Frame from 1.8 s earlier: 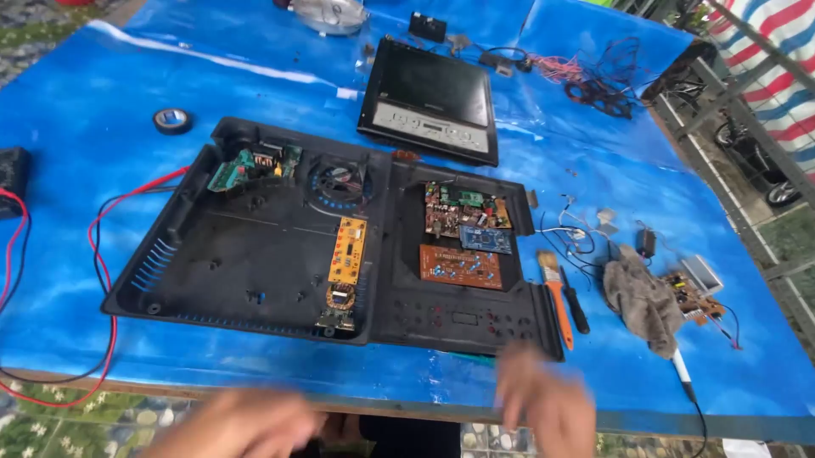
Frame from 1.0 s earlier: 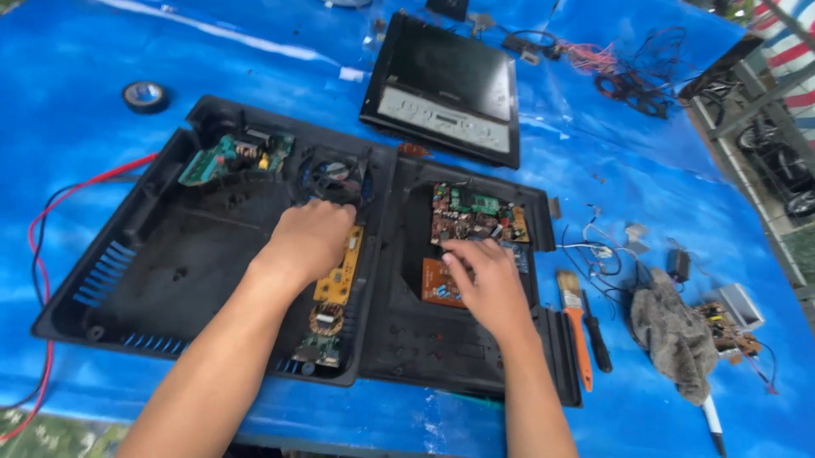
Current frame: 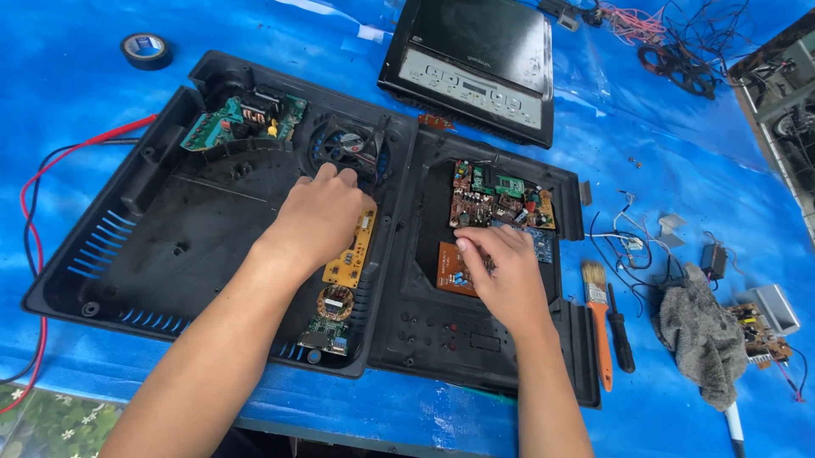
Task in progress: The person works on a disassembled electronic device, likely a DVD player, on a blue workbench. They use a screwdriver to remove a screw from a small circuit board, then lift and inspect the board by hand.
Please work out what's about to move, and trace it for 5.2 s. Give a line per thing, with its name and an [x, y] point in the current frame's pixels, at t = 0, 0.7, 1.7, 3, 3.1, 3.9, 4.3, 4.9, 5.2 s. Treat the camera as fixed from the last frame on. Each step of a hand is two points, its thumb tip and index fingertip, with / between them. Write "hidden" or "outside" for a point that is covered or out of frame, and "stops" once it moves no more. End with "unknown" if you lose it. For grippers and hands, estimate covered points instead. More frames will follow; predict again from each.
left hand: [345, 221]/[349, 210] [349, 241]/[354, 222] [354, 232]/[354, 216] [335, 264]/[355, 208] [334, 266]/[357, 212] [354, 273]/[357, 224] [354, 266]/[358, 223] [339, 268]/[343, 217] [338, 264]/[342, 216]

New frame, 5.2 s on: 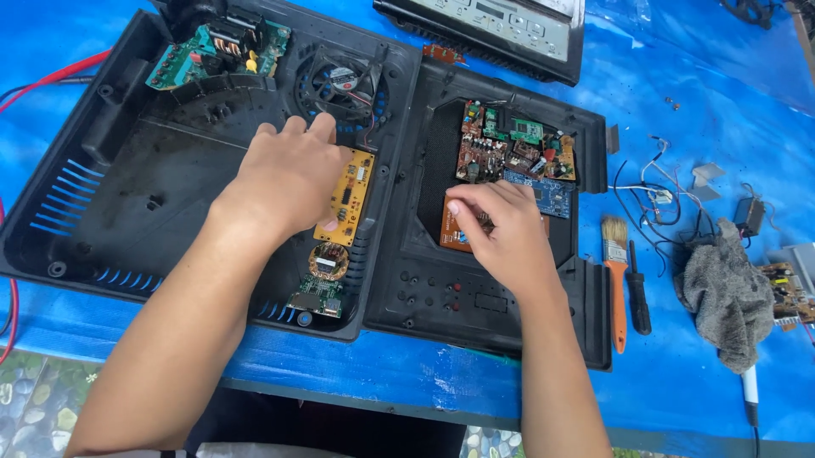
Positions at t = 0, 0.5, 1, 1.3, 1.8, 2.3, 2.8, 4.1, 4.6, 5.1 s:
left hand: [331, 220]/[334, 166] [331, 224]/[337, 164] [347, 165]/[355, 156] [357, 153]/[353, 164] [357, 163]/[355, 158] [350, 210]/[364, 174] [343, 218]/[358, 169] [346, 208]/[350, 195] stops

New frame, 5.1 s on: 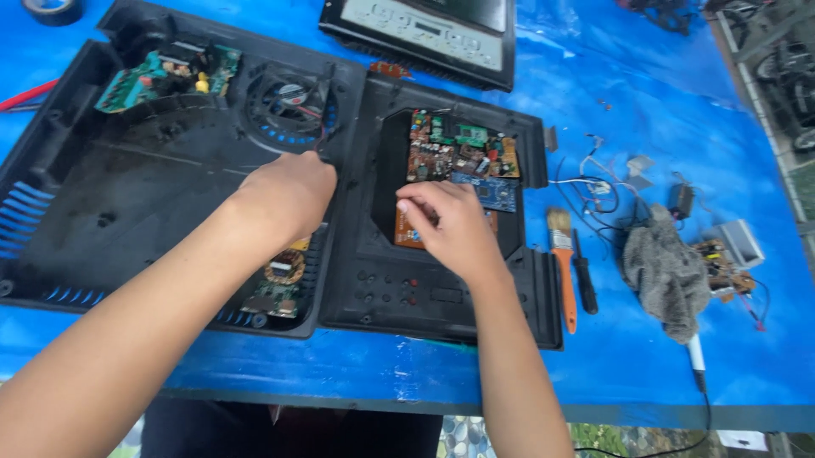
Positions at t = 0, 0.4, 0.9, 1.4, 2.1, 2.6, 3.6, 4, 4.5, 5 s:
left hand: [305, 217]/[310, 203] [301, 222]/[305, 205] [298, 223]/[302, 203] [295, 228]/[301, 204] [289, 233]/[298, 203] [288, 221]/[293, 210] [294, 237]/[301, 195] [286, 225]/[292, 216] [289, 214]/[296, 216] [291, 232]/[303, 196]

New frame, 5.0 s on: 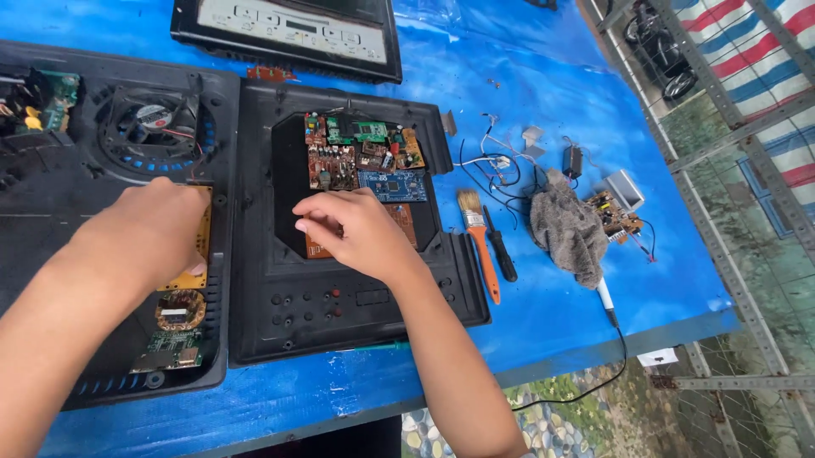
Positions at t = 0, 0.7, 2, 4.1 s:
left hand: [184, 267]/[192, 225] [160, 240]/[188, 243] [223, 236]/[221, 239] [355, 391]/[403, 425]
right hand: [302, 226]/[294, 214] [300, 227]/[294, 216] [300, 219]/[299, 209] [308, 211]/[322, 193]

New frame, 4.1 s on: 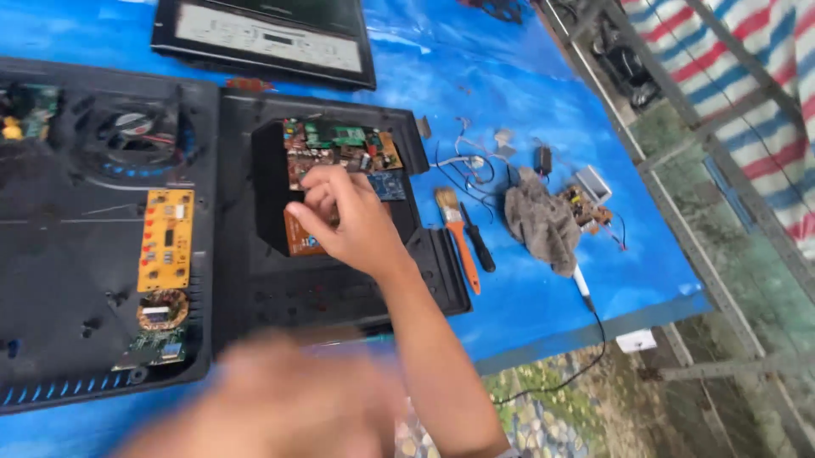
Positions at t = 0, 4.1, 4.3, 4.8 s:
left hand: [346, 371]/[394, 402] outside [229, 420]/[230, 389] [250, 403]/[256, 386]
right hand: [295, 208]/[307, 191] [465, 338]/[434, 350] [437, 308]/[422, 307] [329, 244]/[323, 213]

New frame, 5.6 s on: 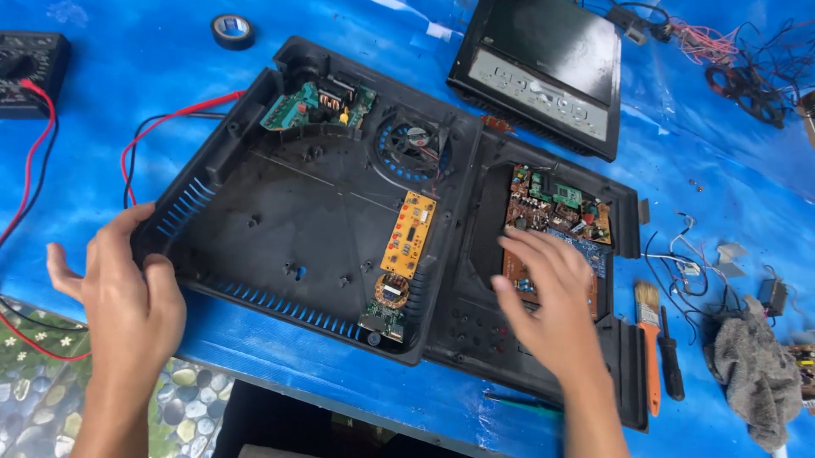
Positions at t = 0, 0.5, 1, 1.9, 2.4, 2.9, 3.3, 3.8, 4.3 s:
small green circuit board with ports: [383, 321] [383, 321] [383, 321] [381, 319] [389, 309] [516, 298] [507, 259] [493, 240] [493, 240]
copper toroidal coil: [392, 290] [392, 290] [392, 290] [392, 290] [392, 290] [392, 290] [392, 290] [392, 290] [455, 257]
left hand: [149, 264]/[151, 211] [171, 257]/[152, 215] [177, 250]/[158, 221] [183, 247]/[166, 225] [184, 248]/[170, 228] [186, 245]/[170, 217] [185, 244]/[172, 218] [187, 245]/[172, 218] [186, 248]/[173, 225]
right hand: [496, 278]/[497, 243] [418, 227]/[425, 227] [430, 218]/[431, 235] [377, 311]/[394, 297] [399, 317]/[391, 311] [512, 303]/[514, 298] [502, 260]/[504, 257] [441, 267]/[443, 252] [457, 268]/[464, 257]

